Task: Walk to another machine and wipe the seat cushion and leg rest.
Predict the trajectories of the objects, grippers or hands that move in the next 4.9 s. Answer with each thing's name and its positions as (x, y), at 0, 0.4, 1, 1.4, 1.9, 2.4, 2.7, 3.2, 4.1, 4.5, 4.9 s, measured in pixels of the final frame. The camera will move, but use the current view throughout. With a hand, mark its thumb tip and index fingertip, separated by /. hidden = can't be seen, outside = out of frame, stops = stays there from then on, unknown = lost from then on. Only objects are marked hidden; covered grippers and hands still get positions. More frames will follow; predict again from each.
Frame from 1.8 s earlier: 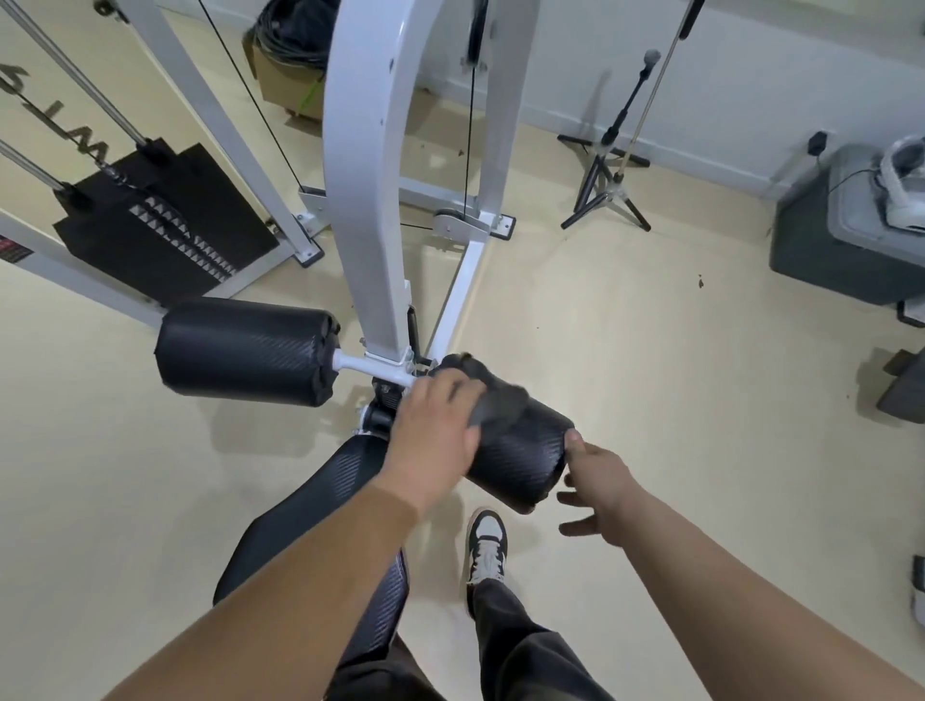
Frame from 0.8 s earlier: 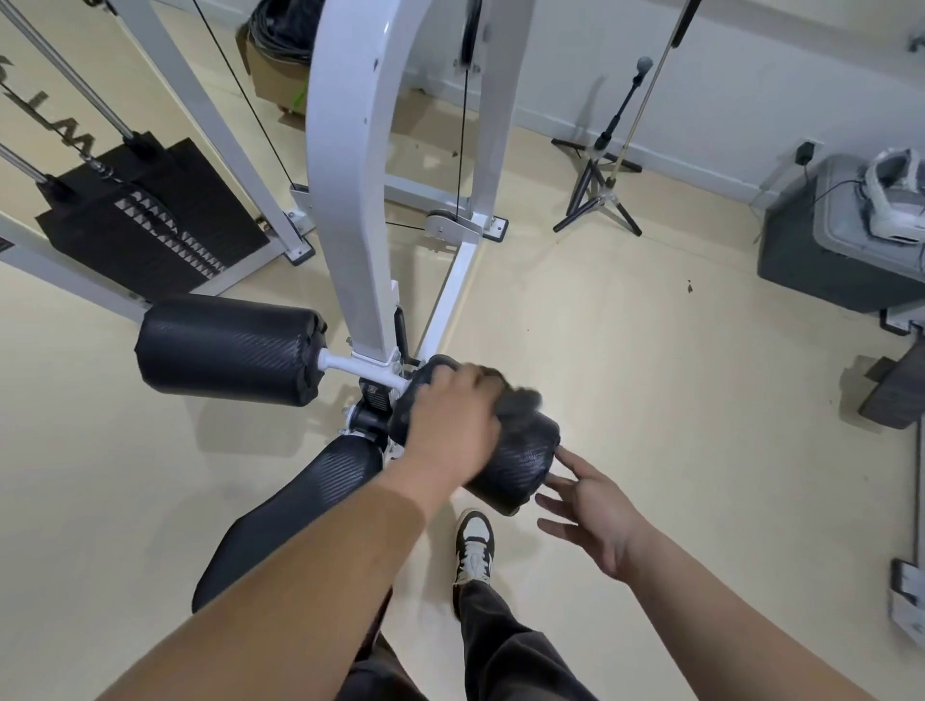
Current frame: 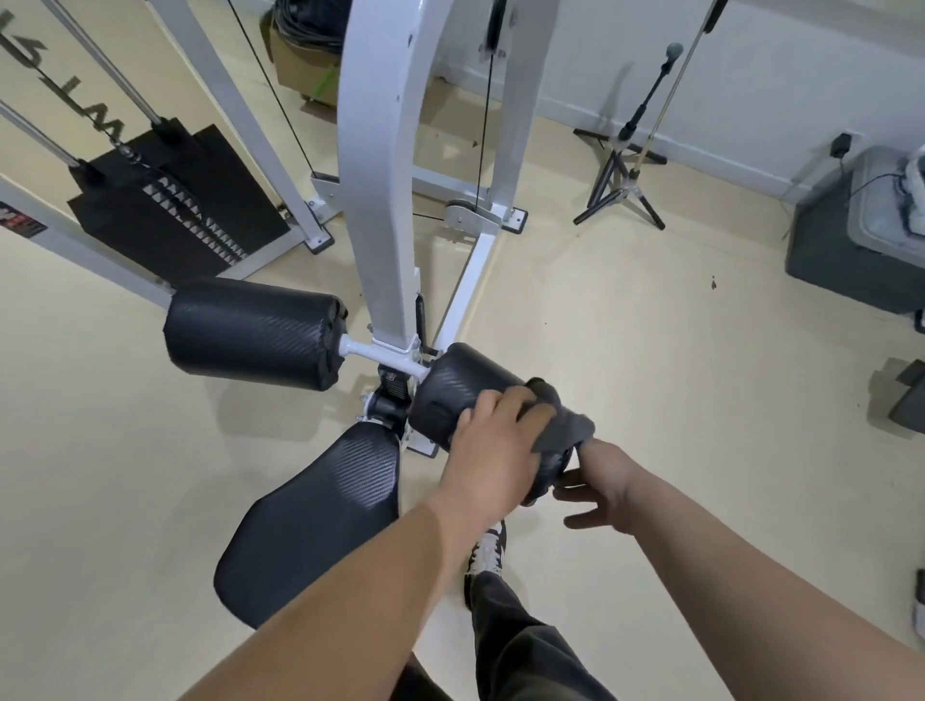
grey and green cleaning cloth: (559, 429) (519, 419) (555, 438) (516, 422) (521, 423) (527, 420) (469, 370) (494, 388) (444, 371) (505, 399) (536, 479)
left hand: (530, 456)/(546, 412) (505, 453)/(508, 405) (525, 478)/(541, 428) (503, 466)/(507, 415) (507, 469)/(508, 418) (515, 465)/(519, 415) (462, 411)/(456, 369) (478, 429)/(477, 385) (425, 399)/(417, 361) (476, 427)/(480, 385) (513, 508)/(519, 471)
right hand: (566, 437)/(548, 467) (560, 437)/(556, 427) (565, 453)/(543, 457) (551, 440)/(556, 439) (551, 446)/(574, 410) (548, 448)/(562, 414) (565, 411)/(563, 423) (549, 445)/(553, 425) (565, 413)/(569, 420) (562, 414)/(566, 427) (570, 452)/(563, 423)

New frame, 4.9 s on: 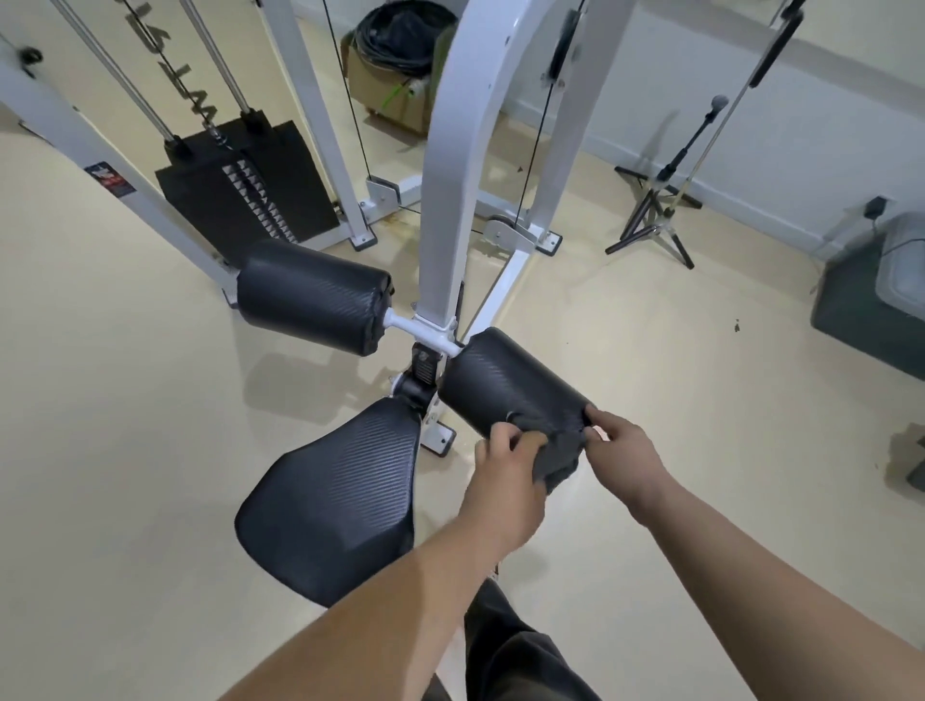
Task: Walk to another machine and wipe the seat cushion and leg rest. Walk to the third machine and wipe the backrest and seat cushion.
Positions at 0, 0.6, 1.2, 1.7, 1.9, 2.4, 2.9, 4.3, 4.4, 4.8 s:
grey and green cleaning cloth: (555, 452) (83, 634) outside outside hidden hidden hidden hidden hidden hidden
left hand: (530, 475)/(540, 443) (84, 627)/(59, 622) outside unknown
right hand: (590, 430)/(586, 407) (84, 564)/(114, 600) outside outside unknown

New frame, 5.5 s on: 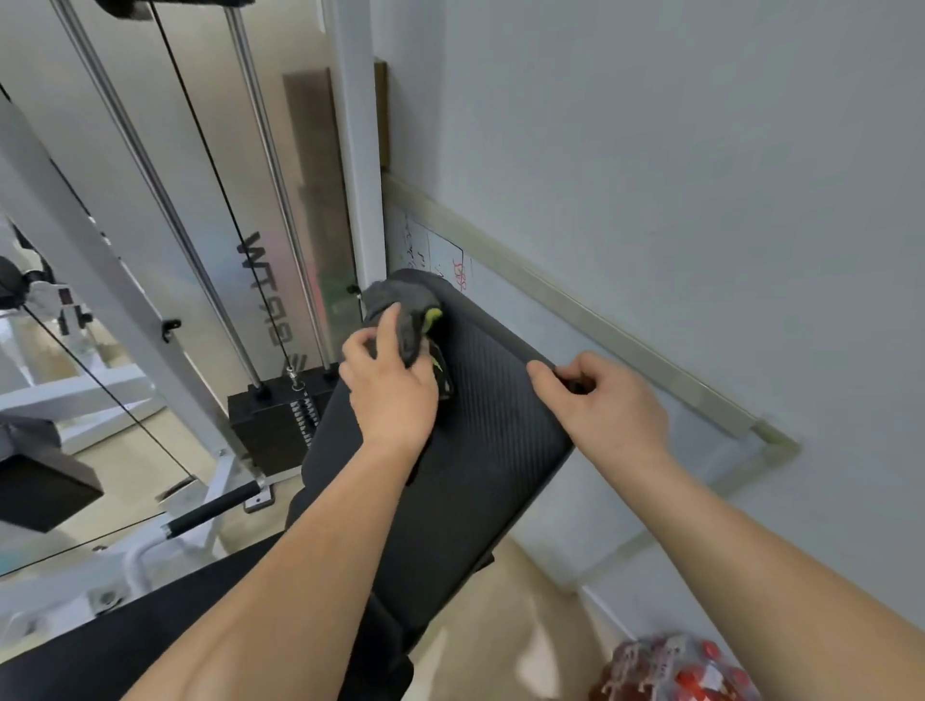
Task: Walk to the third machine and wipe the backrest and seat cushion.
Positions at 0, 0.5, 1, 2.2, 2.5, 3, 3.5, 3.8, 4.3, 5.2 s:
grey and green cleaning cloth: (412, 328) (411, 365) (442, 376) (438, 333) (440, 327) (514, 305) (527, 313) (596, 433) (485, 438) (348, 536)
left hand: (419, 348)/(395, 307) (407, 401)/(391, 352) (426, 422)/(422, 364) (422, 370)/(419, 317) (442, 369)/(430, 317) (486, 309)/(499, 278) (502, 318)/(512, 283) (570, 477)/(588, 428) (484, 455)/(477, 427) (338, 538)/(319, 549)
right hand: (539, 365)/(569, 401) (531, 366)/(560, 397) (481, 334)/(503, 304) (487, 326)/(474, 319) (505, 334)/(485, 327) (585, 381)/(582, 407) (600, 393)/(577, 400) (619, 391)/(599, 389) (494, 340)/(492, 309) (409, 486)/(417, 493)

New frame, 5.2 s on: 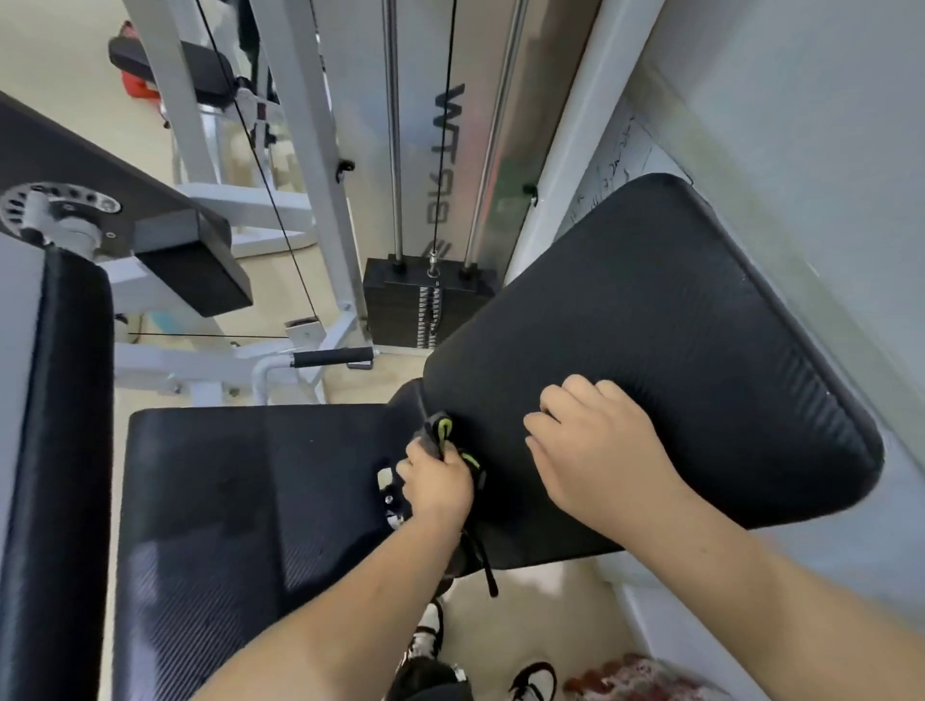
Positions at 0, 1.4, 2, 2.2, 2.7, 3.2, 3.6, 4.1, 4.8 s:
grey and green cleaning cloth: (449, 445) (893, 615) (544, 567) (676, 560) (468, 582) (460, 602) (414, 519) (409, 378) (406, 387)
left hand: (441, 443)/(418, 443) (676, 489)/(702, 416) (523, 522)/(531, 459) (489, 553)/(495, 491) (428, 556)/(436, 506) (462, 609)/(460, 548) (418, 513)/(400, 500) (419, 399)/(412, 365) (417, 407)/(411, 377)
right hand: (553, 439)/(562, 452) outside (577, 557)/(579, 551) (723, 549)/(709, 551) (494, 573)/(492, 574) (513, 571)/(504, 603) (475, 441)/(467, 435) (441, 366)/(448, 346) (448, 377)/(452, 344)

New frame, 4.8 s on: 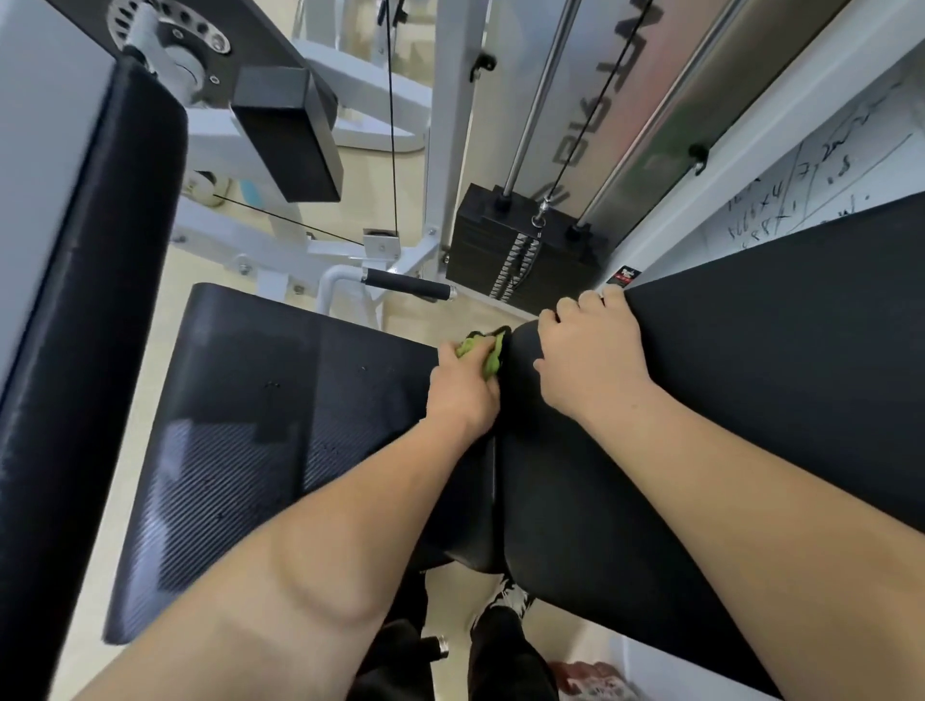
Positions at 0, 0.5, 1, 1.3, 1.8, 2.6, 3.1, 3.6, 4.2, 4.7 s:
grey and green cleaning cloth: (483, 351) (485, 573) (591, 376) (783, 249) outside (633, 288) (555, 301) (560, 303) outside outside
left hand: (489, 378)/(492, 341) (489, 535)/(491, 513) (610, 397)/(600, 343) (799, 255)/(817, 202) outside (645, 264)/(662, 268) (568, 268)/(584, 274) (561, 284)/(576, 288) outside outside
right hand: (542, 362)/(558, 323) (542, 366)/(551, 349) outside outside outside (678, 240)/(694, 240) (587, 280)/(589, 271) (696, 203)/(725, 224) outside outside

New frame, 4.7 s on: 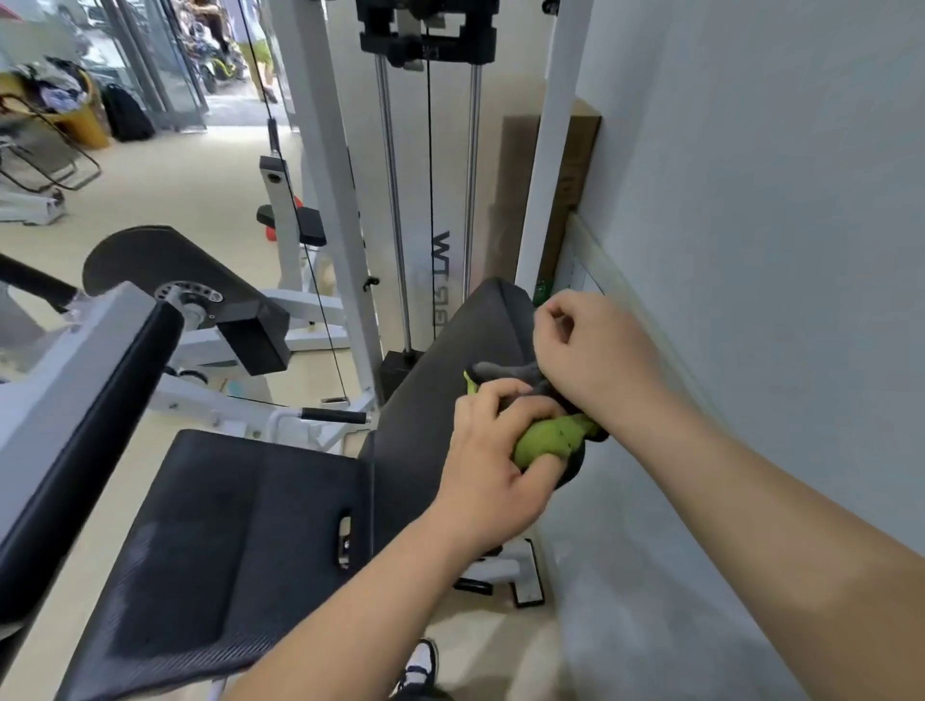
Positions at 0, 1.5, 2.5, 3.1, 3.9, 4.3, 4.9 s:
grey and green cleaning cloth: (542, 423) (355, 445) (344, 528) (339, 541) (356, 420) (369, 438) (363, 419)
left hand: (552, 452)/(560, 418) (355, 451)/(356, 439) (350, 535)/(342, 520) (345, 545)/(335, 537) (361, 427)/(362, 421) (368, 445)/(374, 442) (363, 431)/(370, 416)
right hand: (546, 311)/(544, 336) (357, 435)/(369, 427) (355, 481)/(375, 444) (353, 480)/(376, 442) (357, 427)/(375, 421) (362, 424)/(369, 416) (352, 407)/(361, 410)

